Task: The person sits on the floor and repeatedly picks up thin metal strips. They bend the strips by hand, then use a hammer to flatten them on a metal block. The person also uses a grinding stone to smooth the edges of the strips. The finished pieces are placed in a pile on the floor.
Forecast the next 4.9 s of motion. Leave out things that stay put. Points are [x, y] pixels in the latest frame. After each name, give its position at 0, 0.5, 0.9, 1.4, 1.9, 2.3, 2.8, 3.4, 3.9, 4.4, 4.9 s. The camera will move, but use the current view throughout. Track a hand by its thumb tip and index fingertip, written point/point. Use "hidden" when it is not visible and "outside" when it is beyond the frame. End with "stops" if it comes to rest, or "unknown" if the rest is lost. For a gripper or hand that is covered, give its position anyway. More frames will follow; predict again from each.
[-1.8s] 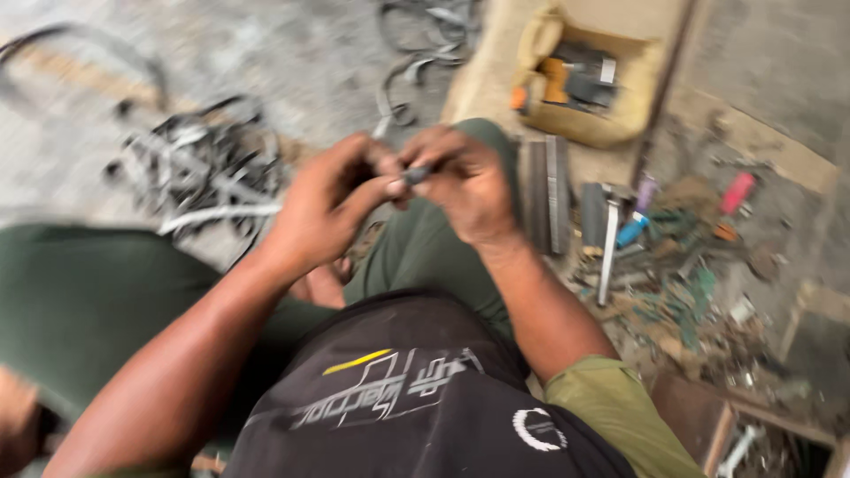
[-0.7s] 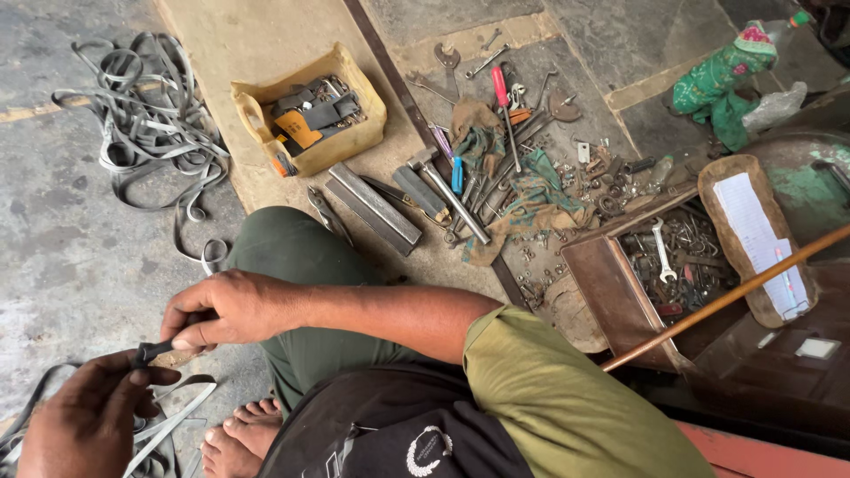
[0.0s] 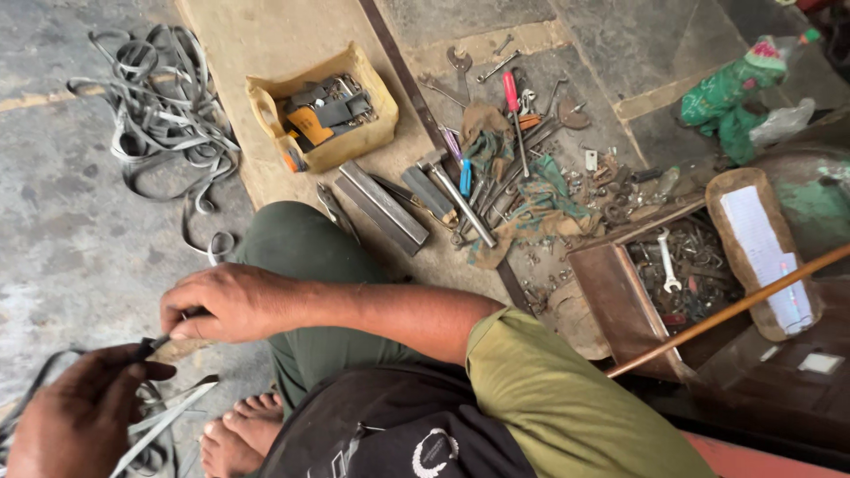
long gray strip: [154, 345] [198, 311] [193, 323] [200, 325] [200, 323] [198, 325] [198, 315] [176, 266] [365, 170] [367, 211] [369, 211]
left hand: [140, 368]/[146, 354] [176, 346]/[187, 325] [187, 342]/[199, 325] [194, 342]/[206, 327] [197, 340]/[210, 327] [194, 340]/[211, 325] [182, 336]/[187, 337] [148, 185]/[154, 190] [340, 196]/[341, 205] [350, 222]/[350, 233] [358, 220]/[352, 235]
right hand: [183, 340]/[175, 327] [219, 294]/[218, 285] [205, 315]/[204, 305] [211, 317]/[213, 306] [212, 313]/[213, 302] [205, 318]/[219, 300] [222, 284]/[204, 266] [424, 201]/[425, 187] [403, 121]/[380, 105] [450, 155]/[480, 126] [722, 56]/[722, 64]

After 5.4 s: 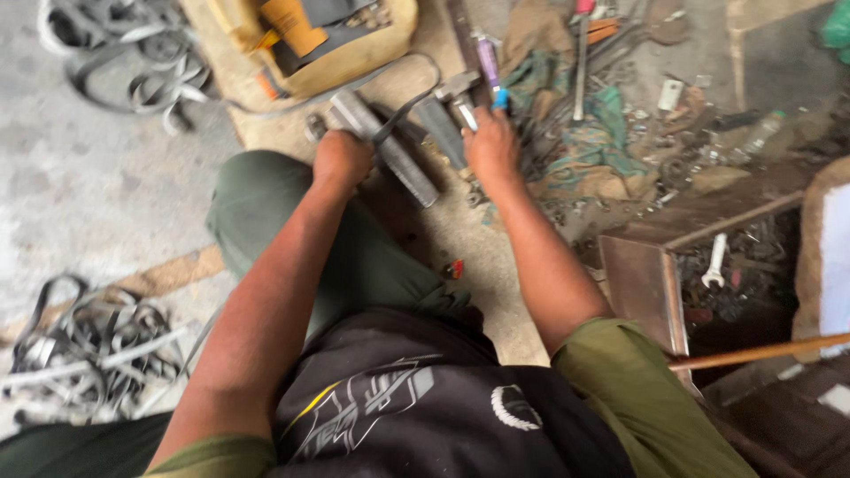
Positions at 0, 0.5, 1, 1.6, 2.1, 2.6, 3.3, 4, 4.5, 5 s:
long gray strip: [388, 127] [390, 131] [387, 132] [386, 132] [384, 133] [384, 133] [382, 116] [64, 227] [188, 257] [192, 251]
steel-handled hammer: [469, 114] [490, 117] [417, 133] [405, 132] [400, 132] [397, 127] [510, 157] [459, 230] stops
left hand: [369, 143]/[367, 159] [369, 147]/[370, 158] [373, 134]/[357, 137] [375, 136]/[365, 136] [372, 133]/[364, 136] [374, 130]/[368, 134] [374, 117]/[373, 127] [73, 265]/[68, 252] [206, 311]/[211, 312] [193, 313]/[204, 297]
right hand: [462, 123]/[475, 108] [469, 99]/[474, 98] [422, 153]/[430, 134] [415, 145]/[429, 130] [417, 146]/[431, 135] [415, 148]/[428, 138] [494, 150]/[503, 148] [266, 183]/[269, 194] [113, 129]/[147, 149] outside/[191, 12]

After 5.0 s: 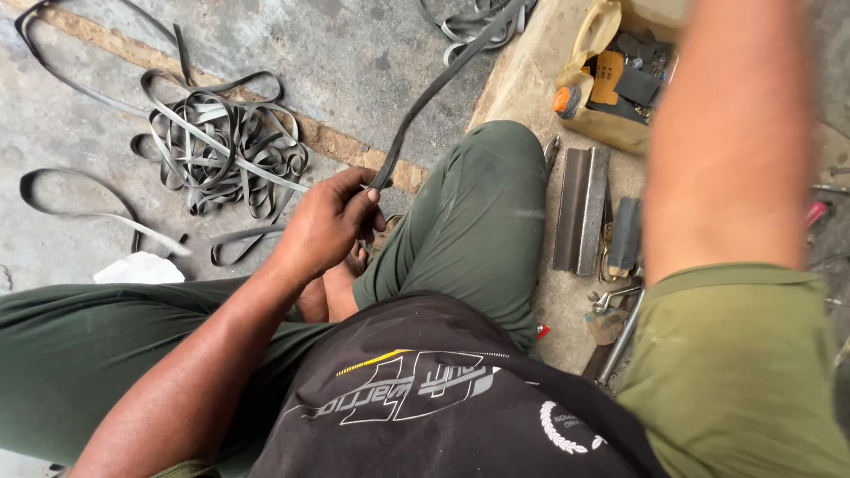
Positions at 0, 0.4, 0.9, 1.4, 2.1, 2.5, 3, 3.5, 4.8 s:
long gray strip: [394, 149] [398, 140] [417, 166] [392, 164] [422, 160] [402, 157] stops
left hand: [373, 193]/[381, 188] [387, 181]/[392, 139] [393, 199]/[392, 210] [385, 193]/[392, 147] [399, 196]/[407, 201] [392, 194]/[400, 191] [391, 187]/[400, 156] [392, 181]/[403, 177] [386, 180]/[393, 179]
right hand: outside/[547, 9] [402, 160]/[392, 173] outside [406, 146]/[396, 159] unknown

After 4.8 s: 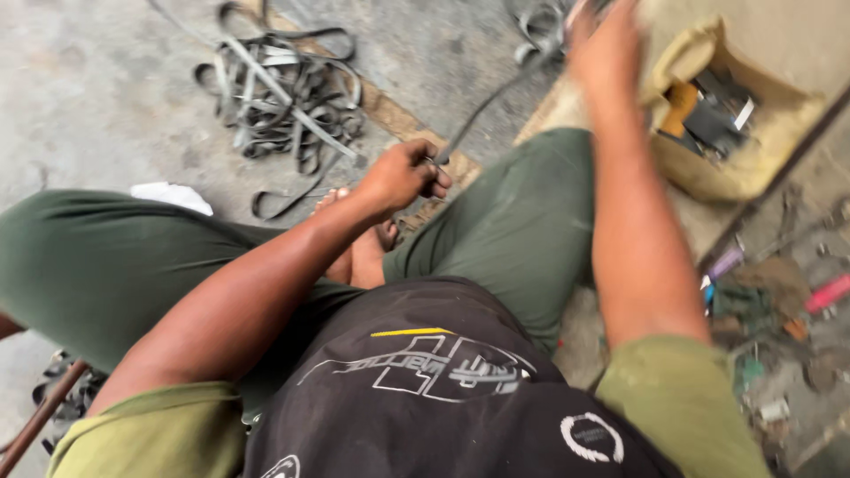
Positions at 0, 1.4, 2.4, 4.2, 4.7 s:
long gray strip: [458, 137] [441, 132] [471, 74] [487, 61] [484, 69]
long gray strip: [286, 106] [242, 55] hidden [417, 67] [454, 72]
left hand: [436, 162]/[443, 162] [260, 68]/[245, 79] outside [252, 87]/[223, 39] [475, 82]/[461, 71]
right hand: [538, 30]/outside [448, 127]/[453, 126] [470, 51]/[455, 24] [516, 34]/[499, 0] [504, 48]/[478, 20]

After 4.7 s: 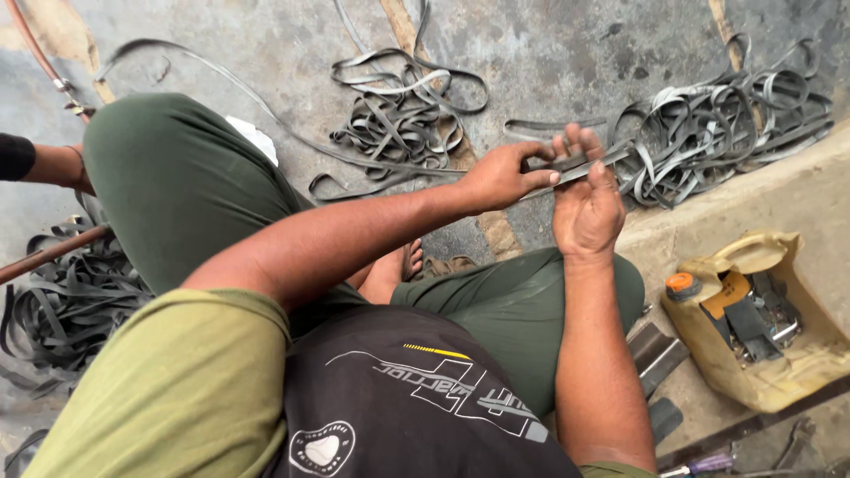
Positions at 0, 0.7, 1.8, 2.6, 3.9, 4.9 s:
long gray strip: [571, 174] [624, 179] [547, 196] [548, 192] [535, 192] [565, 171]
long gray strip: [551, 165] [534, 198] [530, 214] [534, 209] [538, 197] [541, 183]
left hand: [556, 180]/[548, 165] [430, 231]/[425, 225] [446, 21]/[439, 28] [415, 257]/[410, 260] [528, 451]/[554, 447] [522, 150]/[498, 166]
right hand: [598, 166]/[585, 134] [650, 170]/[647, 139] [579, 176]/[566, 164] [586, 167]/[575, 155] [567, 168]/[555, 156] [572, 163]/[548, 143]

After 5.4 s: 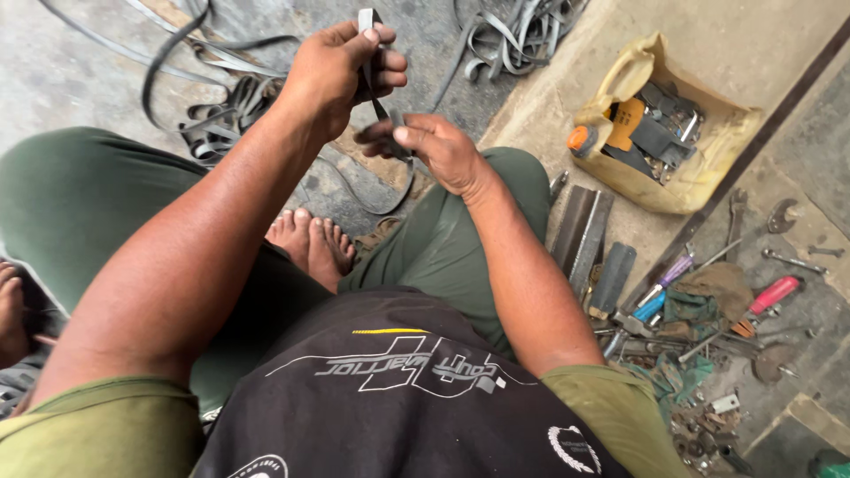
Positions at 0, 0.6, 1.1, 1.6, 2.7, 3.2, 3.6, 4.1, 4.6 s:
long gray strip: [402, 139] [388, 154] [411, 117] [412, 119] [415, 99] [416, 105] [418, 103] [433, 107] [437, 106]
long gray strip: [371, 66] [361, 119] [393, 95] [403, 101] [396, 135] [392, 145] [393, 150] [410, 181] [347, 192]
left hand: [370, 29]/[387, 37] outside [378, 84]/[400, 79] [389, 110]/[394, 98] [405, 96]/[398, 99] [409, 106]/[401, 103] [412, 105]/[405, 105] [438, 141]/[438, 135] [364, 148]/[377, 119]
right hand: [398, 131]/[369, 132] [384, 144]/[370, 144] [432, 83]/[419, 48] [435, 79]/[422, 44] [417, 104]/[413, 109] [417, 110]/[414, 121] [426, 104]/[416, 95] [455, 66]/[452, 75] [630, 3]/[605, 14]

